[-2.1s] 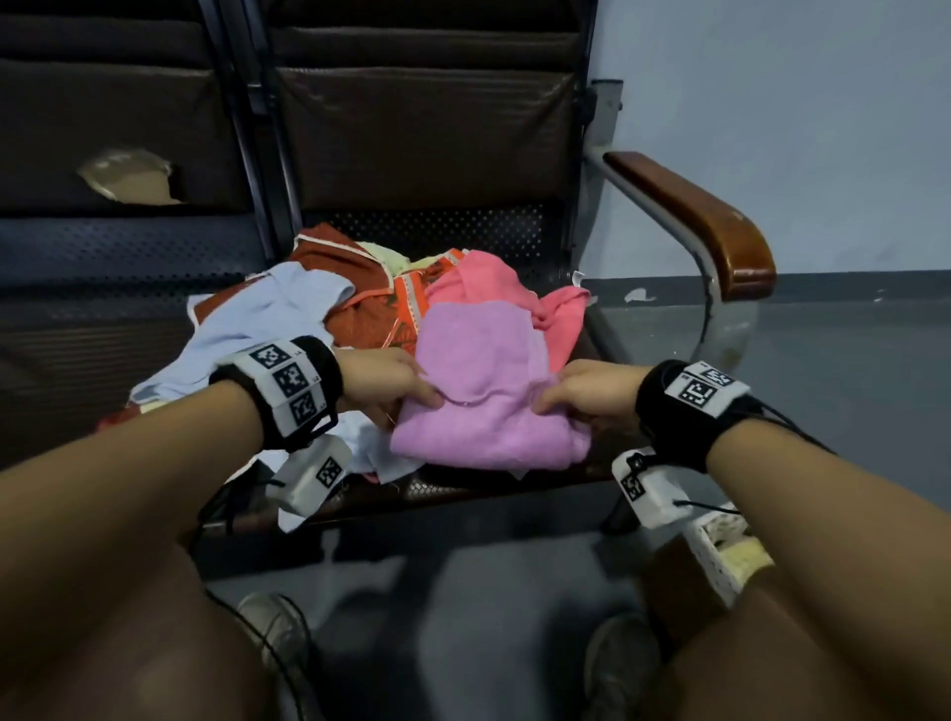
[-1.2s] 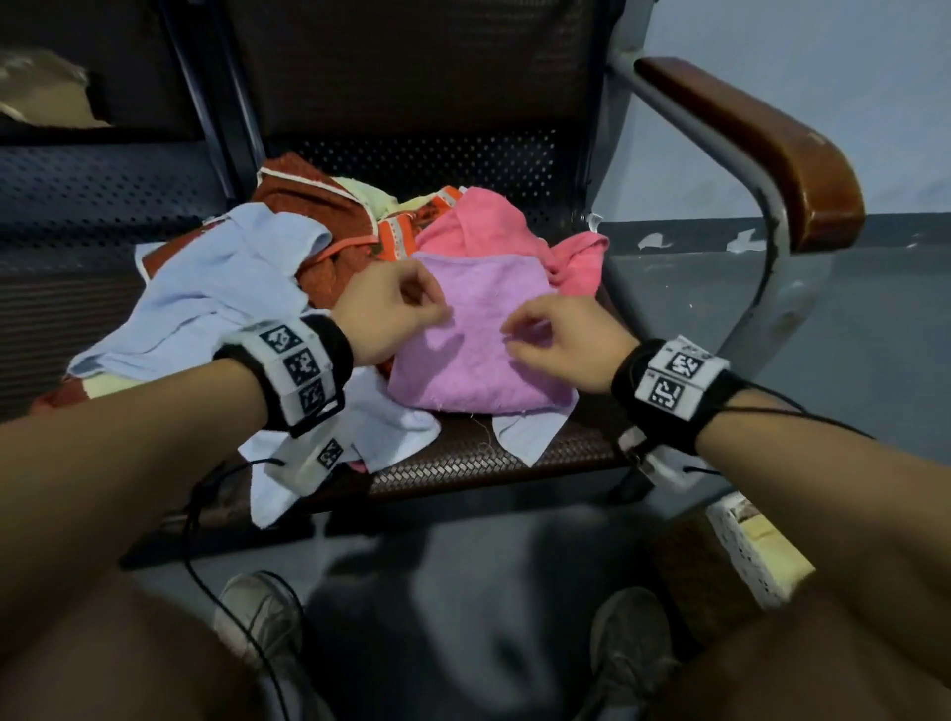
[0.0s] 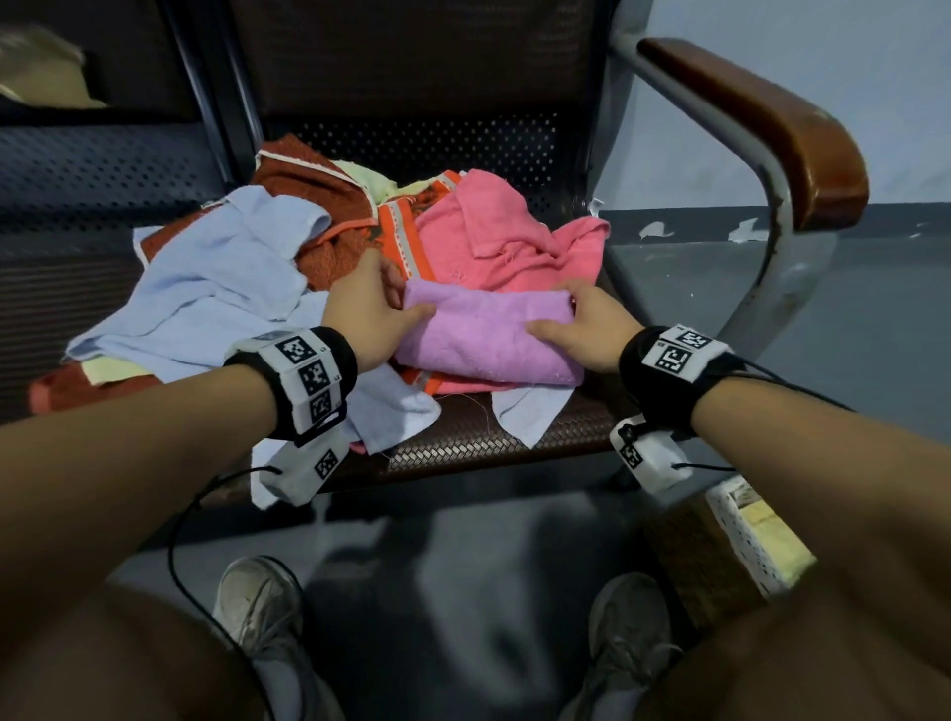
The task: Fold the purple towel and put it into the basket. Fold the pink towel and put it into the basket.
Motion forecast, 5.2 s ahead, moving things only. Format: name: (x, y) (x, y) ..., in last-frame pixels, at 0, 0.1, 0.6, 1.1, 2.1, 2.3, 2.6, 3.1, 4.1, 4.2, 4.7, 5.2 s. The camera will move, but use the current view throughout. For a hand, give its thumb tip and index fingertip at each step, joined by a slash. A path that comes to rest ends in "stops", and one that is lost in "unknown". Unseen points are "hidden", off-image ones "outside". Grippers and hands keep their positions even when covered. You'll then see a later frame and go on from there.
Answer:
purple towel: (487, 333) (491, 334) (501, 293) (915, 365) (796, 606) (824, 610) (902, 624) hidden hidden hidden hidden hidden
pink towel: (502, 242) (502, 242) (502, 242) (502, 242) (502, 242) (502, 242) (502, 242) (502, 242) (479, 223) (512, 240) (532, 301) (516, 315)
left hand: (429, 302)/(399, 288) (448, 316)/(431, 292) (490, 291)/(485, 268) (890, 377)/(864, 343) unknown
right hand: (527, 324)/(548, 296) (530, 316)/(552, 294) (493, 340)/(489, 303) (899, 331)/(876, 317) (824, 582)/(804, 599) (858, 572)/(840, 581) (923, 510)/(927, 524) (569, 302)/(565, 308) (504, 249)/(508, 245) (521, 270)/(522, 244) (575, 220)/(584, 228) (569, 218)/(564, 252)

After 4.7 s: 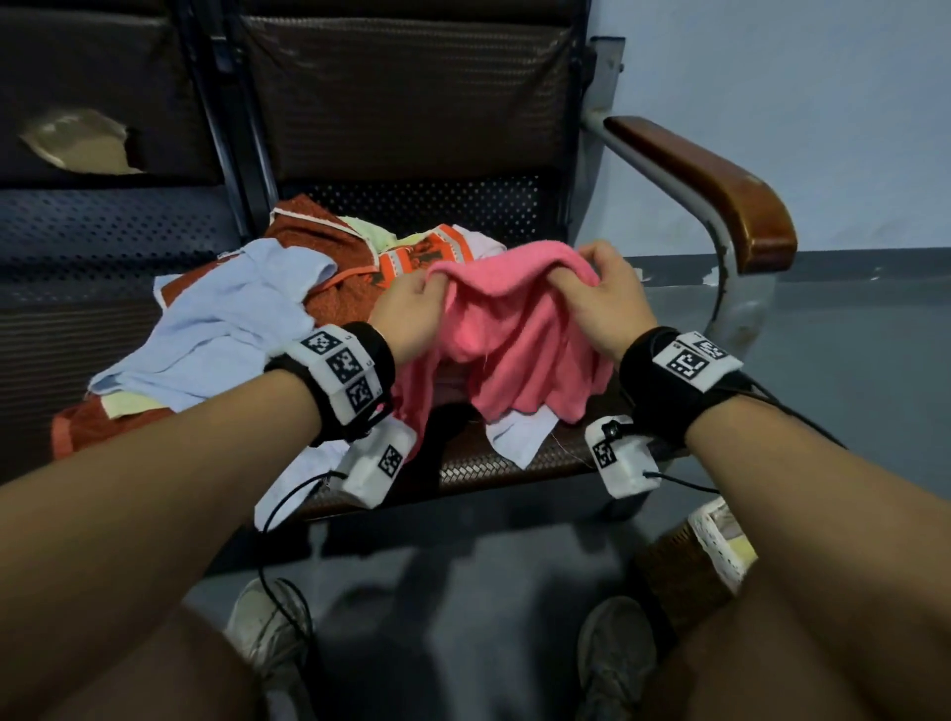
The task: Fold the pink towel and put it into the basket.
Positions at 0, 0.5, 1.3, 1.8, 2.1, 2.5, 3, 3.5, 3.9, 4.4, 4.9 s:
pink towel: (508, 327) (496, 331) (470, 304) (476, 333) (481, 318) (487, 329) (475, 351) (459, 326) (459, 309) (464, 237) (472, 225)
left hand: (448, 273)/(453, 298) (414, 249)/(425, 269) (447, 253)/(475, 248) (358, 251)/(382, 223) (352, 250)/(358, 242) (349, 267)/(352, 259) (322, 266)/(348, 247) (297, 231)/(313, 257) (319, 203)/(331, 209) (329, 52)/(302, 46) outside/(256, 11)
right hand: (550, 265)/(559, 272) (545, 264)/(542, 292) (437, 357)/(479, 386) (505, 336)/(525, 343) (552, 306)/(548, 325) (559, 309)/(561, 302) (538, 359)/(525, 350) (545, 324)/(565, 338) (571, 288)/(574, 267) (639, 74)/(657, 113) (644, 65)/(648, 111)

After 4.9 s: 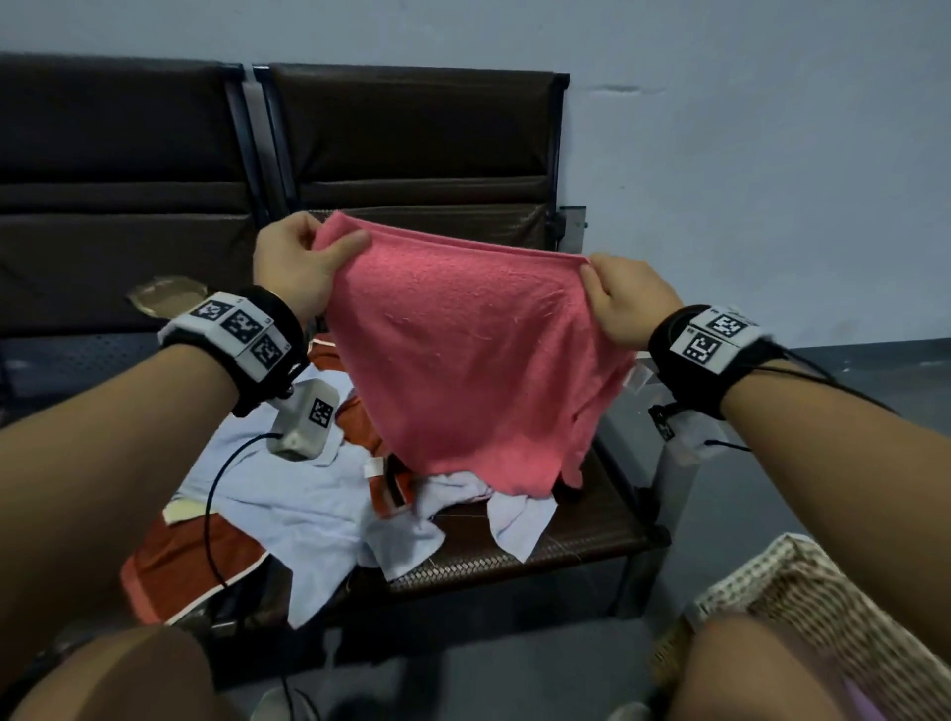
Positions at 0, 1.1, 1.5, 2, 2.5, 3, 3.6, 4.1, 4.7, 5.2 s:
pink towel: (473, 349) (524, 414) (501, 353) (492, 376) (494, 471) (488, 453) (488, 452) (496, 478) (493, 472) (571, 448)
left hand: (367, 227)/(334, 252) (486, 307)/(496, 300) (473, 250)/(473, 257) (435, 369)/(437, 364) (453, 440)/(451, 451) (441, 393)/(437, 389) (445, 480)/(455, 462) (445, 446)/(434, 460) (446, 498)/(454, 452) (557, 394)/(521, 365)
right hand: (580, 265)/(588, 290) (515, 290)/(498, 293) (559, 284)/(554, 290) (544, 360)/(546, 377) (531, 460)/(540, 466) (533, 411)/(536, 402) (540, 482)/(542, 488) (532, 449)/(542, 448) (531, 457)/(528, 430) (559, 433)/(557, 414)

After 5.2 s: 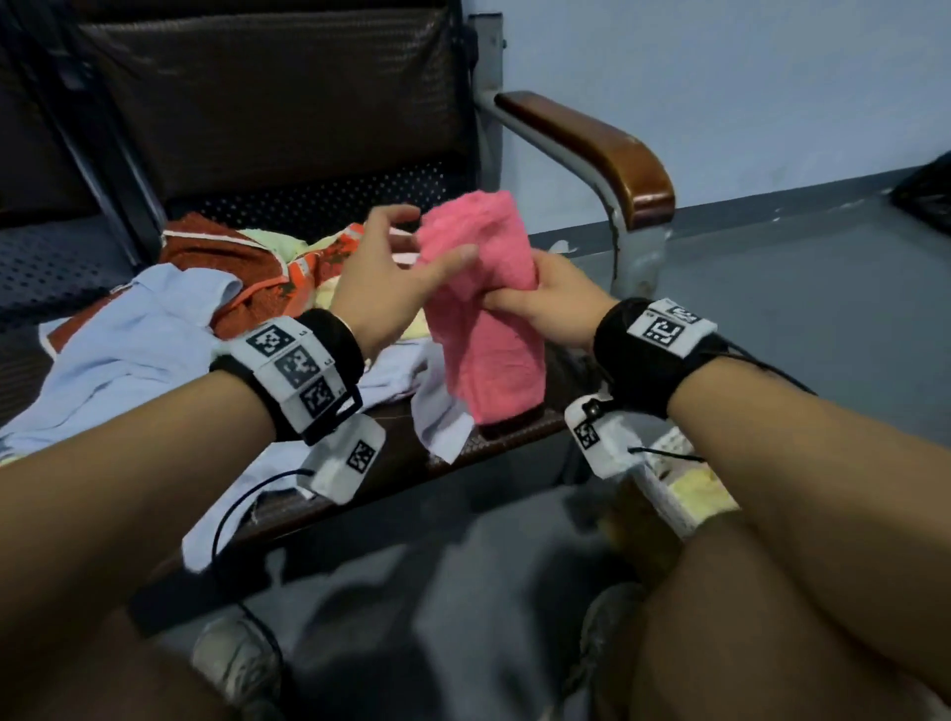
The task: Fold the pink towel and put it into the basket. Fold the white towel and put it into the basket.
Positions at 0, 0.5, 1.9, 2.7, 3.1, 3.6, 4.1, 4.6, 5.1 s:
pink towel: (487, 305) (851, 446) (876, 599) hidden hidden hidden hidden hidden hidden
white towel: (431, 401) (431, 401) (431, 401) (431, 401) (375, 373) (391, 338) (398, 308) (361, 271) (316, 300)
left hand: (471, 243)/(425, 216) (794, 411)/(792, 422) (762, 392)/(756, 401) (319, 402)/(313, 365) (348, 381)/(348, 361) (382, 373)/(371, 333) (388, 346)/(385, 300) (331, 206)/(366, 240) (311, 222)/(330, 242)
right hand: (483, 300)/(480, 279) (822, 417)/(812, 408) (755, 404)/(759, 419) (404, 383)/(408, 337) (414, 356)/(428, 340) (422, 307)/(399, 323) (435, 260)/(412, 278) (376, 318)/(373, 305) (358, 328)/(354, 296)

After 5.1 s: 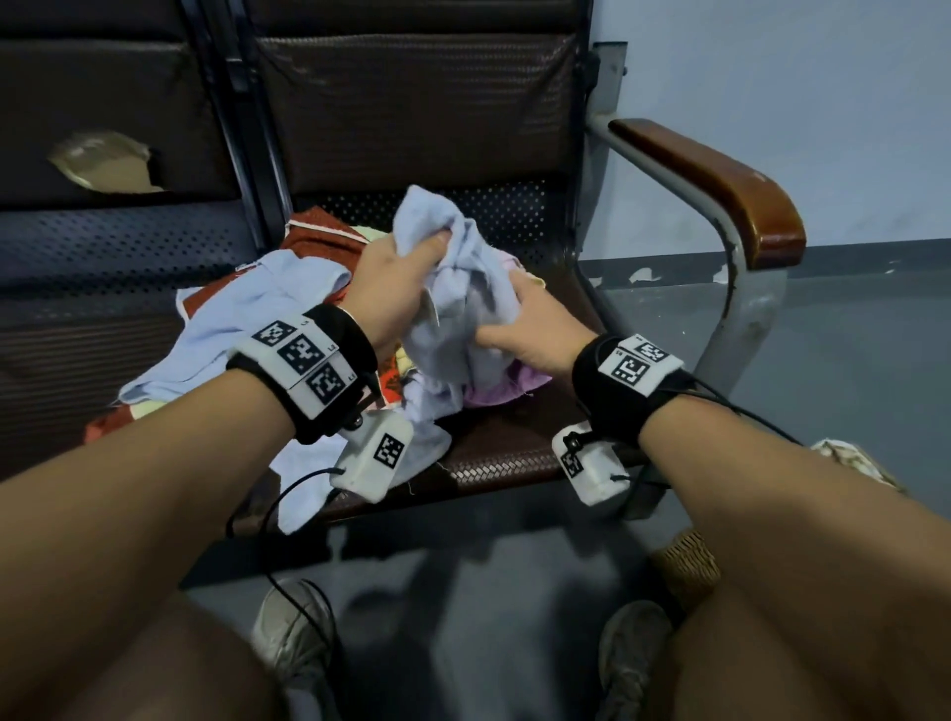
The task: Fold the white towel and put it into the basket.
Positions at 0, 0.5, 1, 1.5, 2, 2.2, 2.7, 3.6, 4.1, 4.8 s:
white towel: (453, 305) (429, 358) (460, 358) (469, 346) (483, 355) (483, 363) (482, 339) (471, 343) (459, 338) (472, 293)
left hand: (448, 232)/(461, 251) (385, 299)/(373, 243) (419, 288)/(395, 296) (424, 259)/(439, 254) (469, 258)/(490, 263) (457, 247)/(450, 235) (416, 234)/(443, 227) (350, 270)/(368, 257) (342, 254)/(348, 246) (372, 186)/(354, 192)
right hand: (468, 334)/(467, 303) (454, 281)/(462, 266) (545, 256)/(542, 250) (518, 303)/(514, 270) (492, 334)/(492, 345) (439, 314)/(481, 350) (510, 310)/(533, 333) (559, 312)/(566, 336) (568, 294)/(552, 294) (625, 167)/(616, 190)

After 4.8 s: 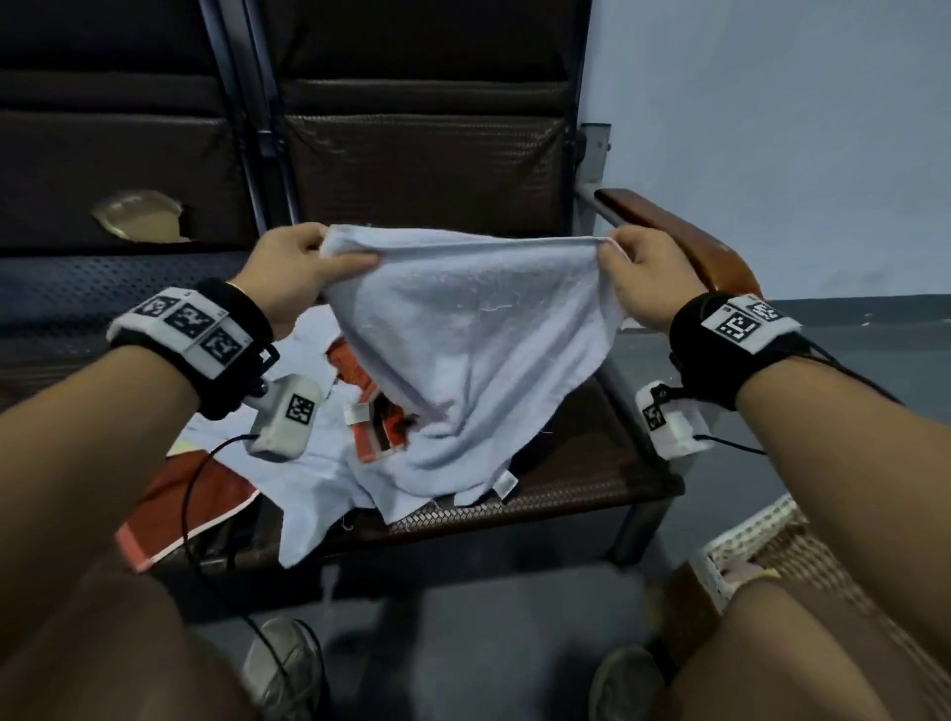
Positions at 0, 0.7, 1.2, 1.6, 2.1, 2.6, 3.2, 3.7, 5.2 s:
white towel: (468, 345) (505, 309) (513, 352) (533, 368) (531, 239) (516, 401) (507, 450) (504, 439) (701, 412)
left hand: (384, 254)/(368, 256) (441, 138)/(448, 179) (489, 208)/(508, 225) (514, 245)/(515, 247) (499, 88)/(505, 98) (473, 356)/(473, 376) (473, 419)/(455, 388) (458, 470)/(470, 458) (710, 399)/(675, 373)
right hand: (601, 241)/(594, 259) (587, 195)/(574, 228) (543, 237)/(522, 243) (537, 212)/(533, 244) (600, 127)/(600, 153) (567, 377)/(556, 380) (543, 428)/(553, 391) (553, 505)/(530, 462) (713, 403)/(706, 377)

